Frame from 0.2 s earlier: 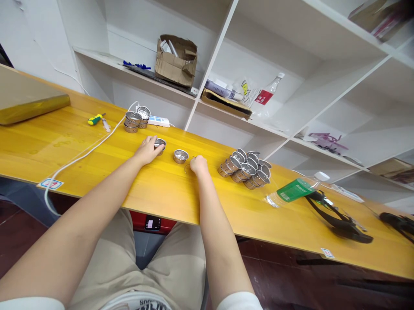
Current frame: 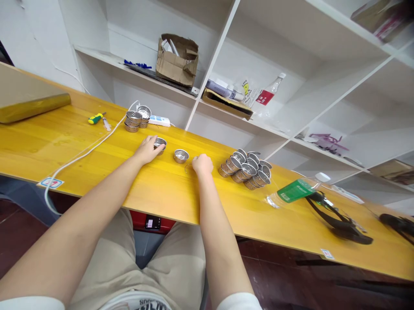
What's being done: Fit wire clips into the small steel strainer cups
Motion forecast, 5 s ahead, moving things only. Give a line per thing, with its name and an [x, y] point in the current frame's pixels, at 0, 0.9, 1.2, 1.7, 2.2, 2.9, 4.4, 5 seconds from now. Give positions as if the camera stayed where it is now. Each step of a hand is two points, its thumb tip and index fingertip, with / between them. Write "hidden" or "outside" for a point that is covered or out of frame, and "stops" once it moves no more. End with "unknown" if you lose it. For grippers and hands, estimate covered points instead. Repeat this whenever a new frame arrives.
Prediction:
small steel strainer cup: [181, 156] [181, 156] [180, 155] [180, 155] [175, 147] [179, 158] [176, 161] [175, 160]
left hand: [163, 145]/[158, 137] [158, 136]/[155, 132] [164, 144]/[160, 138] [160, 140]/[157, 133] [173, 156]/[175, 138] [178, 163]/[185, 148] [179, 167]/[180, 156] [178, 167]/[180, 158]
right hand: [193, 157]/[194, 160] [189, 151]/[186, 154] [175, 156]/[179, 151] [175, 158]/[173, 156] [175, 155]/[170, 152] [182, 147]/[182, 153] [196, 151]/[193, 155] unknown

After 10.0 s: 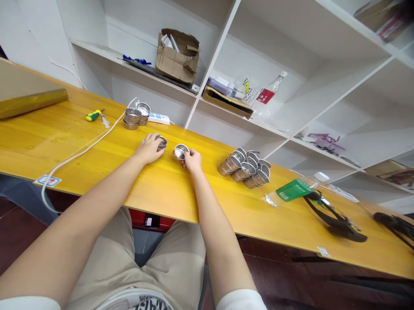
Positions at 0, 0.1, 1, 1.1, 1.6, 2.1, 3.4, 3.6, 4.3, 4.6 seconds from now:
small steel strainer cup: [181, 152] [178, 153] [172, 157] [172, 157] [172, 157] [172, 157] [176, 158] [176, 159] [177, 153] [195, 149]
left hand: [165, 149]/[164, 143] [163, 148]/[163, 141] [176, 164]/[176, 150] [176, 164]/[176, 150] [176, 164]/[176, 151] [176, 164]/[176, 151] [178, 167]/[181, 154] [178, 168]/[181, 154] [180, 161]/[180, 144] [165, 144]/[166, 132]
right hand: [185, 153]/[182, 154] [182, 154]/[180, 154] [193, 155]/[192, 158] [188, 157]/[188, 160] [181, 161]/[184, 162] [190, 149]/[193, 153] [179, 151]/[185, 157] [179, 152]/[185, 157] [181, 152]/[185, 154] [198, 154]/[199, 152]

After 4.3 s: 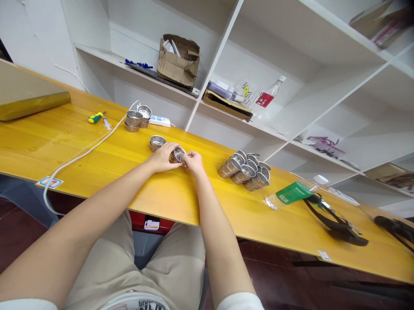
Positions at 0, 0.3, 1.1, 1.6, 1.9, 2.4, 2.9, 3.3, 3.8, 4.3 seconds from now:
small steel strainer cup: [158, 142] [160, 142] [160, 143] [160, 143] [162, 144] [165, 147] [165, 147] [166, 149] [171, 151] [173, 152]
small steel strainer cup: [156, 148] [157, 148] [159, 148] [159, 148] [161, 149] [163, 151] [164, 152] [165, 154] hidden hidden
small steel strainer cup: [178, 155] [196, 151] [200, 157] stops
thin wire clip: hidden [186, 164] [186, 164] [186, 164] hidden hidden hidden [181, 158] [180, 151] hidden
left hand: [180, 164]/[181, 146] [166, 146]/[167, 135] [164, 149]/[160, 144] [165, 149]/[160, 148] [167, 151]/[161, 150] [169, 153]/[163, 151] [168, 154]/[165, 143] [169, 155]/[165, 142] [171, 159]/[172, 140] [175, 160]/[177, 142]
right hand: [181, 154]/[185, 156] [198, 156]/[200, 154] [204, 159]/[204, 160] [189, 159]/[191, 164] [183, 165]/[186, 168] [185, 167]/[185, 166] [182, 158]/[183, 159] [180, 151]/[181, 157] [183, 140]/[183, 153] [179, 141]/[179, 153]

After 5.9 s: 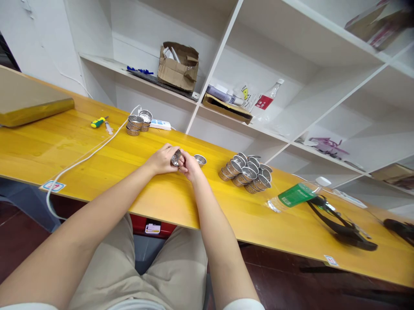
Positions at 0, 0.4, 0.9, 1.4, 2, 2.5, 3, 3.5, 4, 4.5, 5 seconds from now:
small steel strainer cup: [176, 158] [175, 156] [184, 151] [205, 153] [185, 158] stops
thin wire clip: hidden hidden [189, 171] [189, 171] [189, 171] [186, 174] [184, 168] [181, 161] [180, 159] hidden hidden
left hand: [178, 164]/[183, 150] [178, 162]/[180, 145] [178, 162]/[177, 144] [173, 162]/[172, 156] [172, 161]/[171, 151] [172, 162]/[170, 149] [172, 162]/[170, 149] [174, 164]/[172, 147] [175, 167]/[174, 149] [176, 169]/[177, 150] [175, 169]/[178, 150]
right hand: [179, 146]/[183, 159] [180, 153]/[185, 155] [190, 152]/[192, 154] [210, 155]/[210, 156] [193, 157]/[194, 157] [185, 173]/[190, 169] [177, 172]/[180, 174] [183, 148]/[181, 158] [183, 149]/[181, 157] [175, 153]/[174, 158] [176, 154]/[174, 159]

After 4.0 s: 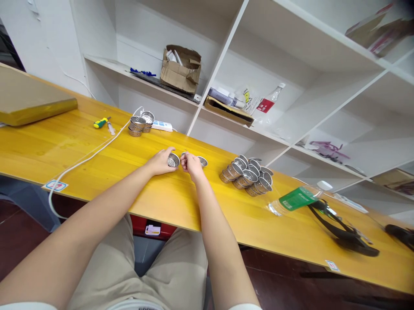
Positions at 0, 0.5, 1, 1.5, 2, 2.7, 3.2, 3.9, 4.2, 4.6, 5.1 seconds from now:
small steel strainer cup: [173, 161] [174, 162] [174, 162] [175, 163] [176, 164] [176, 162] [178, 159] [189, 153] stops
small steel strainer cup: [202, 162] [202, 162] [202, 162] [202, 162] [202, 162] [202, 162] [202, 162] [202, 162] [202, 162] [204, 158] [189, 150]
left hand: [176, 168]/[176, 151] [177, 170]/[178, 151] [176, 170]/[180, 152] [177, 172]/[180, 157] [178, 173]/[181, 160] [178, 168]/[180, 157] [180, 169]/[181, 151] [178, 161]/[177, 153] [176, 160]/[176, 157] [174, 161]/[174, 159] [174, 161]/[174, 160]
right hand: [185, 150]/[183, 158] [177, 154]/[176, 159] [177, 156]/[175, 160] [180, 154]/[176, 162] [179, 157]/[178, 163] [177, 155]/[179, 162] [182, 160]/[184, 161] [195, 156]/[197, 156] [206, 156]/[209, 154] [199, 158]/[202, 161] [187, 153]/[190, 156]

